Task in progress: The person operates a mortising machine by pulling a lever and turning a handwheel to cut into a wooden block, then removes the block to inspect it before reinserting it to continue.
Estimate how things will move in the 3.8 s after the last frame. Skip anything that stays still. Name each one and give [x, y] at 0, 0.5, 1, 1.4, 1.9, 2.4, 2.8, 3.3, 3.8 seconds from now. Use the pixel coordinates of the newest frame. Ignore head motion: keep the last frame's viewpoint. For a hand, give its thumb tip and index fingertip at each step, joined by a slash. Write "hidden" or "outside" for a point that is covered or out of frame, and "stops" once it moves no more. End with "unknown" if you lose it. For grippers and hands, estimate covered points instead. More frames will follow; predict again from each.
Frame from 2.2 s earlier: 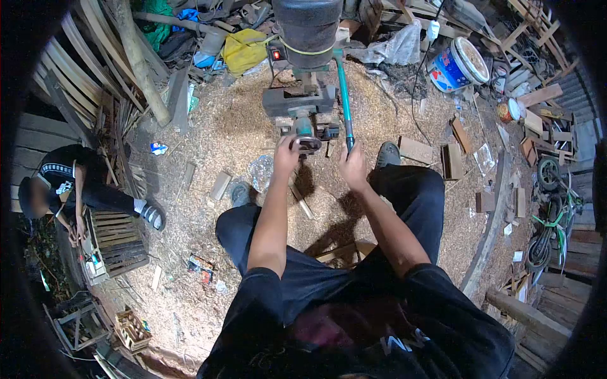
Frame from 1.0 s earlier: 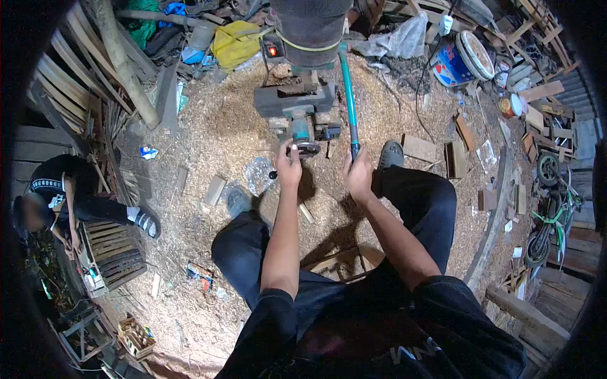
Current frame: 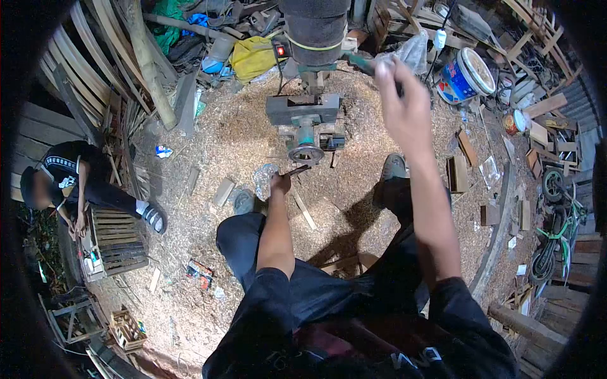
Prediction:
long teal machine lever: [367, 65] [371, 37] [366, 52] [363, 91] [353, 98] [352, 106] [355, 102] [365, 91] [358, 87]
round metal handwheel: [305, 154] [305, 154] [305, 154] [305, 154] [316, 152] [317, 152] [317, 154] [317, 154] [322, 153]
metal crank handle with black knob: [295, 171] [297, 172] [312, 171] [315, 168] [318, 169] [318, 169] [315, 171] [315, 170] [331, 167]
left hand: [289, 175]/[280, 174] [288, 170]/[279, 174] [315, 173]/[310, 171] [321, 172]/[317, 167] [315, 155]/[305, 153] [316, 153]/[304, 147] [314, 170]/[314, 172] [323, 172]/[322, 173] [314, 150]/[309, 147]
right hand: [377, 71]/[382, 82] [399, 3]/[382, 24] [395, 39]/[384, 53] [375, 96]/[373, 118] [354, 145]/[363, 143] [352, 149]/[361, 148] [355, 143]/[364, 142] [359, 110]/[370, 114] [361, 126]/[371, 127]

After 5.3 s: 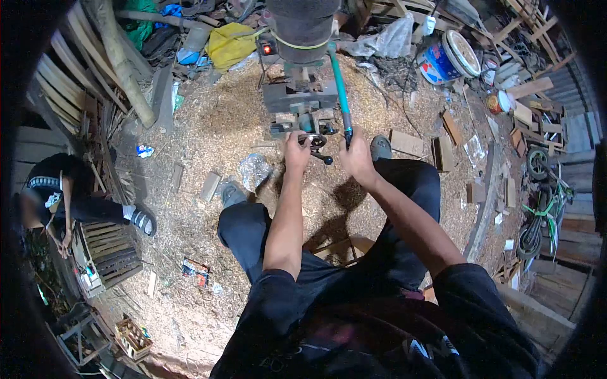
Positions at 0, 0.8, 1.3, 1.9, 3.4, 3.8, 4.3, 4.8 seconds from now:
long teal machine lever: [341, 95] [356, 68] [346, 85] [343, 93] [343, 86] [344, 89] [342, 96] [353, 77]
left hand: [309, 140]/[303, 134] [346, 168]/[329, 151] [313, 137]/[306, 131] [314, 137]/[309, 134] [308, 149]/[303, 154] [313, 140]/[307, 137] [314, 139]/[308, 135] [338, 170]/[331, 153]
right hand: [344, 140]/[352, 135] [362, 88]/[365, 90] [351, 136]/[362, 126] [343, 142]/[353, 134] [349, 128]/[360, 128] [349, 134]/[356, 129] [343, 142]/[351, 136] [358, 109]/[359, 107]

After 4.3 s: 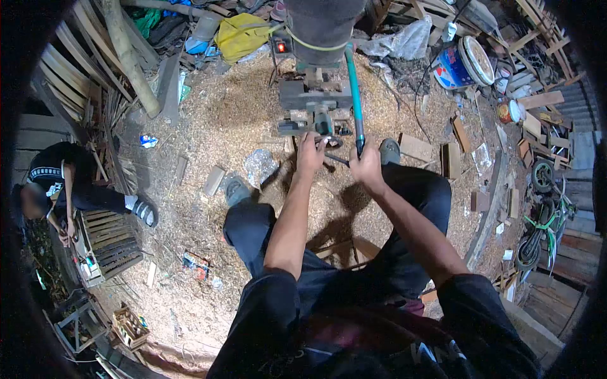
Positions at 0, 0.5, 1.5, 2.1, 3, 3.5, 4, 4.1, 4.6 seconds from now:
long teal machine lever: [356, 98] [370, 81] [357, 92] [353, 95] [371, 22] [361, 8] [361, 8] [361, 8] outside
left hand: [324, 141]/[318, 137] [346, 173]/[341, 156] [323, 143]/[317, 137] [325, 143]/[319, 136] [316, 145]/[313, 131] [318, 147]/[314, 135] [319, 143]/[316, 137] [316, 138]/[314, 132] [306, 34]/[311, 28]
right hand: [355, 149]/[364, 142] [376, 120]/[377, 117] [360, 145]/[370, 143] [356, 148]/[360, 146] outside/[405, 9] [346, 160]/[350, 164] [350, 155]/[353, 159] [362, 130]/[363, 134] unknown

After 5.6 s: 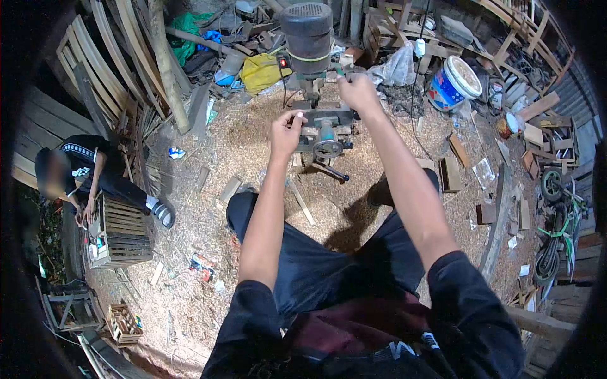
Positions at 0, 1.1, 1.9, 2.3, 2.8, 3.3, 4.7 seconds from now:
long teal machine lever: [347, 76] [341, 106] [342, 95] [340, 40] [334, 39] stops
left hand: [301, 115]/[304, 113] [321, 142]/[321, 140] [303, 148]/[304, 142] [302, 156]/[302, 148] [322, 140]/[317, 139] [321, 135]/[314, 138] [316, 143]/[320, 146]
right hand: [339, 77]/[349, 87] [340, 140]/[349, 139] [342, 123]/[348, 108] [355, 33]/[353, 35] [345, 138]/[350, 146] [336, 139]/[340, 143] [333, 135]/[339, 138]

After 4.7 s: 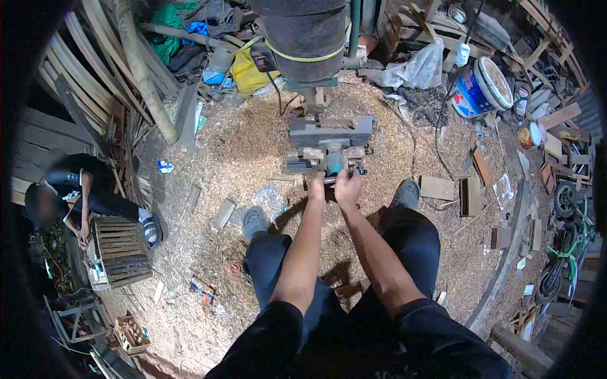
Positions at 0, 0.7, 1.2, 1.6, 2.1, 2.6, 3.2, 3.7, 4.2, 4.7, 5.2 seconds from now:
grey slotted wooden block: [330, 131] [330, 131] [330, 131] [330, 131] [330, 131] [330, 131] [330, 131] [330, 131] [332, 131] [379, 131] [401, 135]
left hand: [321, 172]/[326, 174] [320, 175]/[324, 177] [319, 174]/[324, 175] [317, 174]/[326, 174] [317, 176]/[326, 176] [308, 171]/[315, 168] [312, 174]/[321, 174] [312, 174]/[322, 173] [286, 139]/[281, 139] [345, 133]/[345, 133] [336, 141]/[346, 155]
right hand: [343, 169]/[350, 170] [351, 173]/[347, 176] [337, 169]/[344, 168] [339, 171]/[345, 173] [342, 170]/[346, 174] [350, 167]/[351, 167] [344, 141]/[350, 136] [346, 156]/[358, 147] [368, 143]/[383, 143] [402, 128]/[409, 130] [445, 160]/[477, 132]

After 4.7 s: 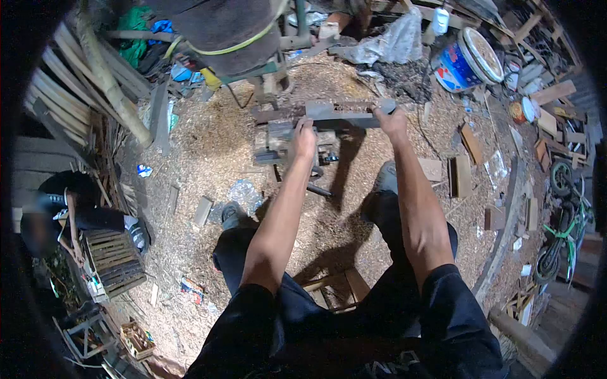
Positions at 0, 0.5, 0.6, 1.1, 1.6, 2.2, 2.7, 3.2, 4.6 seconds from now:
grey slotted wooden block: [349, 113] [368, 127] [349, 143] [256, 188] [240, 240] [248, 248] [251, 239] [233, 245] [219, 225]
left hand: [306, 119]/[308, 119] [280, 135]/[301, 147] [271, 164]/[288, 164] [93, 230]/[120, 173] [84, 236]/[129, 176] [92, 259]/[122, 202] [183, 260]/[194, 231] [170, 253]/[190, 228] [163, 249]/[166, 215]
right hand: [373, 109]/[382, 109] [414, 150]/[456, 112] [401, 176]/[450, 129] [382, 216]/[391, 139] [322, 318]/[394, 205] [339, 280]/[358, 190] [306, 211]/[293, 213] [258, 302]/[243, 275] [267, 229]/[279, 204]

